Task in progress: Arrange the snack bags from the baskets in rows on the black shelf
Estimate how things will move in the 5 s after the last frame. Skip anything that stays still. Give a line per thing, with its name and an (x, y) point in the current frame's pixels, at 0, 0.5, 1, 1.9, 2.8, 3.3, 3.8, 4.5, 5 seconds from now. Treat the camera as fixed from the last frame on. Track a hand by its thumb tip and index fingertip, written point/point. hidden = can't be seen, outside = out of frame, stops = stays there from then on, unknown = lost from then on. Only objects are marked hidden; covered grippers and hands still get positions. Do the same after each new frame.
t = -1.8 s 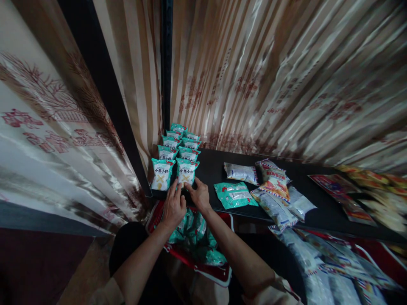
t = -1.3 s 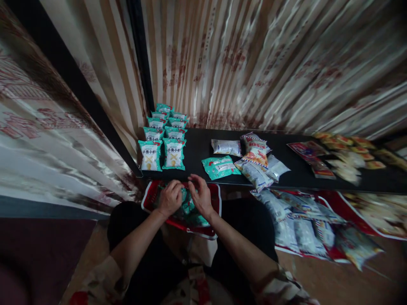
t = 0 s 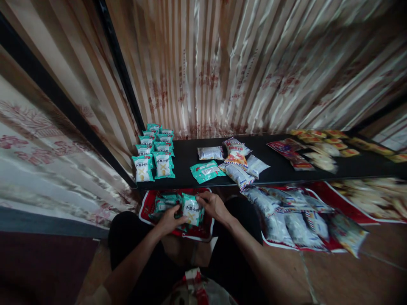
teal and white snack bag: (192, 209) (181, 197) (176, 189) (168, 172) (164, 169) stops
left hand: (187, 218)/(185, 210) (177, 202)/(175, 205) (171, 195)/(170, 191) (162, 181)/(157, 173) (156, 185)/(156, 176) (159, 183)/(157, 176) (162, 179)/(159, 171) (158, 179)/(159, 170) (158, 177)/(160, 170)
right hand: (197, 197)/(194, 200) (187, 202)/(186, 196) (175, 195)/(174, 193) (168, 177)/(169, 172) (164, 175)/(167, 167) (163, 176)/(168, 167) (164, 173)/(169, 164) (175, 160)/(172, 157) (175, 150)/(170, 150)

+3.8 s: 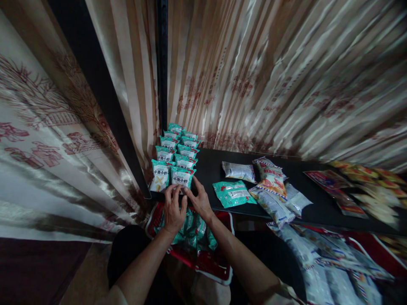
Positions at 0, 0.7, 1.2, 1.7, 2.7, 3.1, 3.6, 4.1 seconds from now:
left hand: (184, 197)/(182, 187) (179, 195)/(182, 184) (179, 193)/(182, 184) (179, 191)/(183, 183) (180, 194)/(186, 191) (197, 228)/(201, 231) (193, 230)/(199, 232) (194, 232)/(196, 235)
right hand: (186, 189)/(191, 177) (202, 176)/(195, 169) (202, 161)/(193, 159) unknown

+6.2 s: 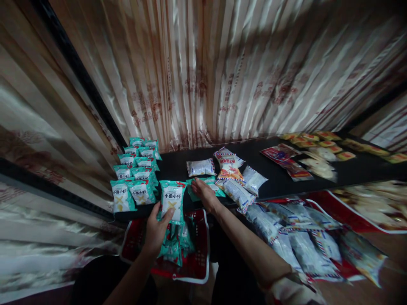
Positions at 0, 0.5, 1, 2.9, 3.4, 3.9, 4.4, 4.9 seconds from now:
teal and white snack bag: (172, 202) (177, 175) (173, 148) (167, 151) stops
teal and white snack bag: hidden hidden hidden (183, 224) (180, 226) (174, 234) (177, 237) (175, 219)
left hand: (173, 209)/(166, 201) (178, 179)/(172, 176) (173, 160)/(169, 155) (178, 238)/(179, 233) (179, 231)/(177, 224) (175, 224)/(175, 231) (171, 232)/(175, 224) (175, 215)/(175, 208)
right hand: (196, 178)/(194, 179) (183, 178)/(179, 174) (176, 156)/(176, 154) unknown

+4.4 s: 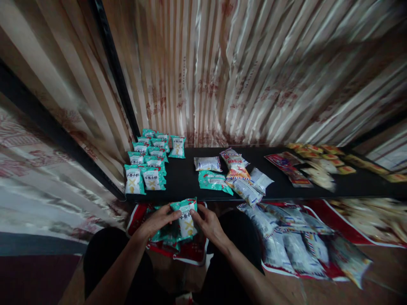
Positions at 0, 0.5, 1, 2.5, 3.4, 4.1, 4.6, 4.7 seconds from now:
teal and white snack bag: (186, 218) (186, 201) (188, 172) (177, 145) stops
teal and white snack bag: (214, 182) (214, 182) (214, 182) (214, 182) (214, 182) (211, 179) (203, 176) (201, 177)
left hand: (181, 212)/(183, 208) (187, 197)/(185, 193) (182, 181)/(179, 175) (179, 163)/(176, 159) (180, 173)/(183, 169) (179, 218)/(186, 218) (187, 206)/(191, 204) (189, 195)/(187, 187)
right hand: (191, 209)/(190, 210) (192, 204)/(188, 193) (189, 179)/(189, 175) (179, 154)/(181, 152) (187, 165)/(188, 159) (220, 188)/(214, 180) (216, 182)/(212, 177) (212, 179)/(208, 176)

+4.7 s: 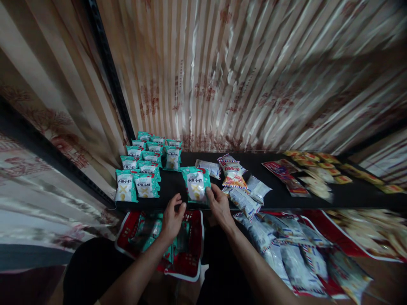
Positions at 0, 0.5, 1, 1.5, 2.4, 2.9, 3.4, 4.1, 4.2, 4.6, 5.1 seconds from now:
teal and white snack bag: (196, 185) (185, 186) (176, 166) (173, 163) stops
teal and white snack bag: hidden hidden hidden hidden hidden (154, 230) (156, 230) (155, 234) (156, 238) (164, 234) (173, 228)
left hand: (183, 205)/(181, 196) (179, 193)/(178, 190) (176, 192)/(173, 180) (174, 186)/(172, 174) (165, 220)/(172, 220) (150, 227)/(150, 221) unknown
right hand: (208, 188)/(204, 185) (190, 193)/(189, 192) (181, 172)/(181, 172) (178, 169)/(177, 167) (178, 207)/(175, 206) unknown

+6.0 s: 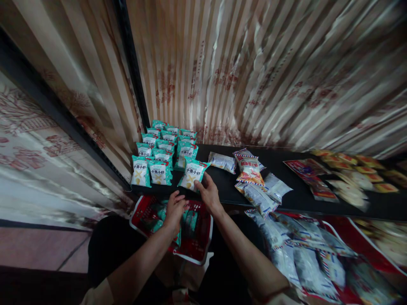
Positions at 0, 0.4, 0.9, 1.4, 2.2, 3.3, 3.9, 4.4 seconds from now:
teal and white snack bag: (193, 175) (188, 166) (185, 163) stops
teal and white snack bag: hidden hidden hidden hidden hidden (172, 217) (175, 215) (174, 225)
left hand: (184, 200)/(179, 192) (187, 192)/(183, 183) (186, 187)/(182, 173) (186, 188)/(182, 174) (168, 214)/(169, 212) (163, 205)/(165, 207) (169, 211)/(167, 209) (170, 221)/(163, 219)
right hand: (195, 181)/(199, 170) (190, 170)/(194, 161) (188, 168)/(193, 158) (187, 169)/(193, 159) (183, 217)/(180, 214) (176, 204)/(174, 206) (187, 212)/(189, 215) (186, 222)/(185, 226)

